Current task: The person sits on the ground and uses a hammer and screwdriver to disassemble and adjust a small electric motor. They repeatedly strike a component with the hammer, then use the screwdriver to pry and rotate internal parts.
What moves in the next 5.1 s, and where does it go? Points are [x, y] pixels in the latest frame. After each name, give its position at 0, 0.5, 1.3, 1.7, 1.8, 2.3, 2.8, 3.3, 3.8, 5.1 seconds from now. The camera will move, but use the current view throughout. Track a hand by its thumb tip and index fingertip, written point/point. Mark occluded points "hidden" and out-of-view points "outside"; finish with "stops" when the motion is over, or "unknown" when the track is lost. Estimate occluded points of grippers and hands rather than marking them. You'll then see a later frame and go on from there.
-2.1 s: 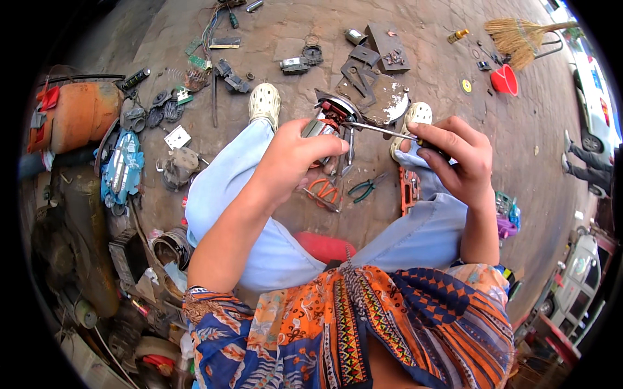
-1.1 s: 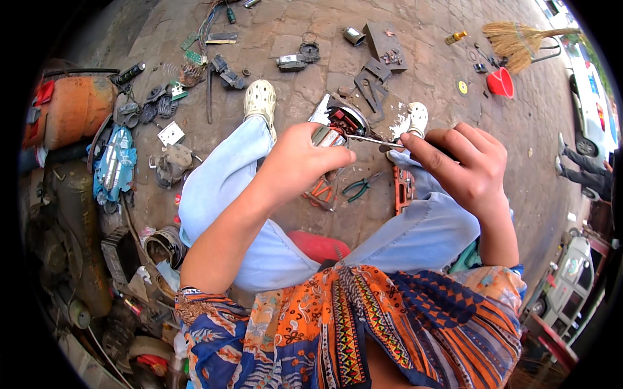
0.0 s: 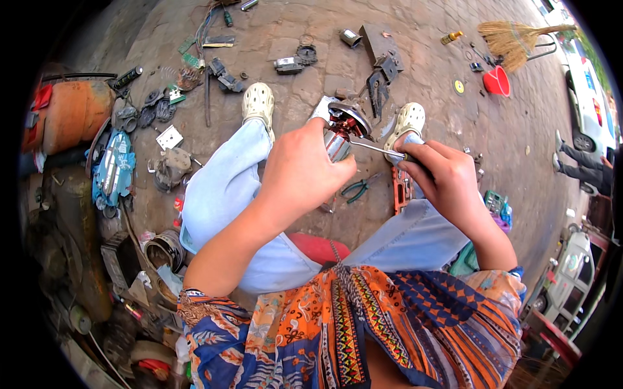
electric motor with copper rotor and metal housing: [348, 118] [345, 115] [348, 114] [351, 115] [351, 115] [348, 115] [390, 168] [351, 114] [360, 116] [362, 116]
bent-tip screwdriver with black handle: [397, 155] [395, 159] [405, 156] [402, 156] [400, 156] [397, 157] [397, 131] [418, 175] [404, 169] [403, 169]
left hand: [345, 157]/[327, 138] [340, 153]/[321, 133] [355, 150]/[336, 133] [355, 154]/[330, 139] [354, 155]/[328, 141] [343, 155]/[323, 140] [377, 194]/[366, 175] [359, 154]/[350, 144] [367, 160]/[355, 144] [366, 159]/[351, 135]
right hand: [407, 166]/[409, 151] [398, 171]/[401, 156] [411, 167]/[411, 146] [409, 169]/[409, 148] [409, 168]/[409, 147] [403, 168]/[405, 150] [399, 144]/[407, 122] [422, 186]/[424, 169] [408, 180]/[408, 164] [404, 178]/[401, 164]

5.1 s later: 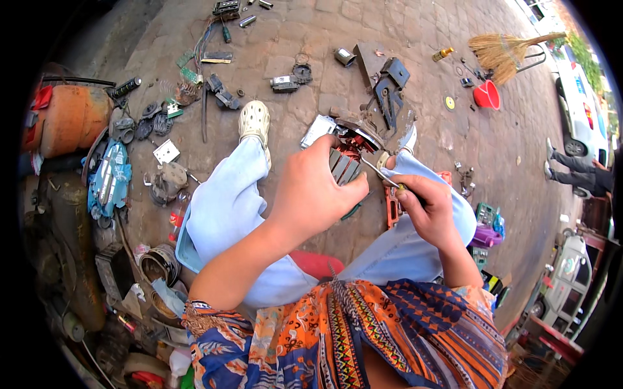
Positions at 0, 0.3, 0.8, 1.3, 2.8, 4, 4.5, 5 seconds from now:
electric motor with copper rotor and metal housing: [356, 135] [356, 135] [357, 123] [360, 117] [344, 103] [351, 107] stops
bent-tip screwdriver with black handle: [395, 185] [390, 181] [375, 193] hidden [363, 169] [381, 166] stops
left hand: [360, 176]/[346, 153] [360, 176]/[344, 153] [362, 166]/[349, 147] [371, 162]/[357, 141] [359, 144]/[350, 137] [358, 147]/[352, 155] [351, 144]/[347, 158] [352, 144]/[347, 158]
right hand: [397, 194]/[394, 180] [392, 188]/[386, 176] [385, 183]/[354, 196] [379, 174]/[365, 165] [370, 158]/[359, 179] [385, 172]/[378, 182] [382, 172]/[378, 178] [380, 172]/[378, 177]

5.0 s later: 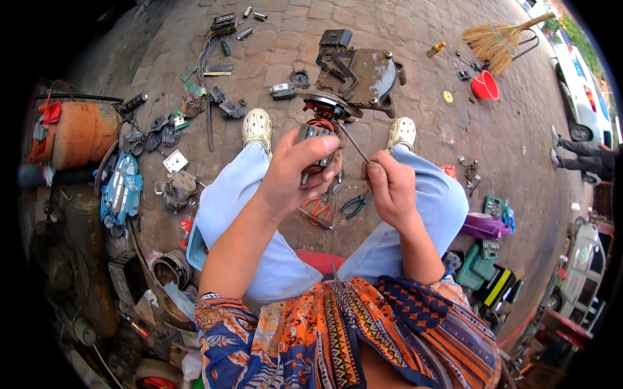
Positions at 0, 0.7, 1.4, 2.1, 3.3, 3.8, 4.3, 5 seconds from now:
electric motor with copper rotor and metal housing: [327, 105] [333, 111] [331, 107] [295, 79] [308, 86] [312, 82] [298, 92] [310, 102]
bent-tip screwdriver with black handle: [365, 159] [356, 163] [359, 149] [358, 114] hidden hidden [350, 141] [348, 143]
left hand: [329, 138]/[329, 153] [335, 143]/[341, 159] [340, 139]/[335, 150] [307, 105]/[309, 119] [305, 105]/[330, 117] [304, 102]/[331, 114] [287, 114]/[322, 125] [304, 131]/[330, 140]
right hand: [368, 165]/[367, 171] [363, 163]/[357, 191] [356, 155]/[364, 160] [359, 128]/[385, 138] [268, 379]/[269, 377] [242, 357]/[246, 355] [348, 153]/[356, 145] [348, 155]/[354, 147]

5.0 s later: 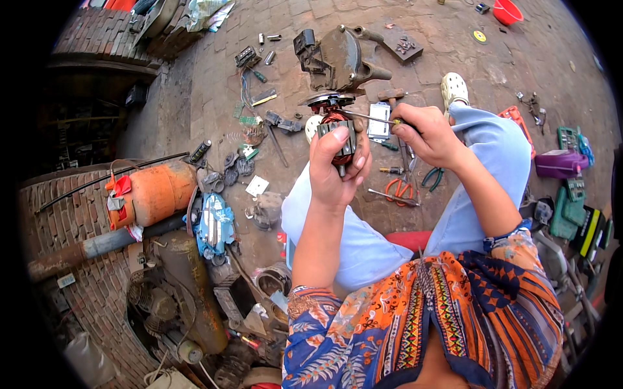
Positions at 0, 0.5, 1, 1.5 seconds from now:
electric motor with copper rotor and metal housing: [330, 101] [330, 99] [330, 100] [356, 107]
left hand: [334, 128]/[363, 126] [336, 124]/[362, 123] [337, 124]/[364, 124] [338, 132]/[376, 145]

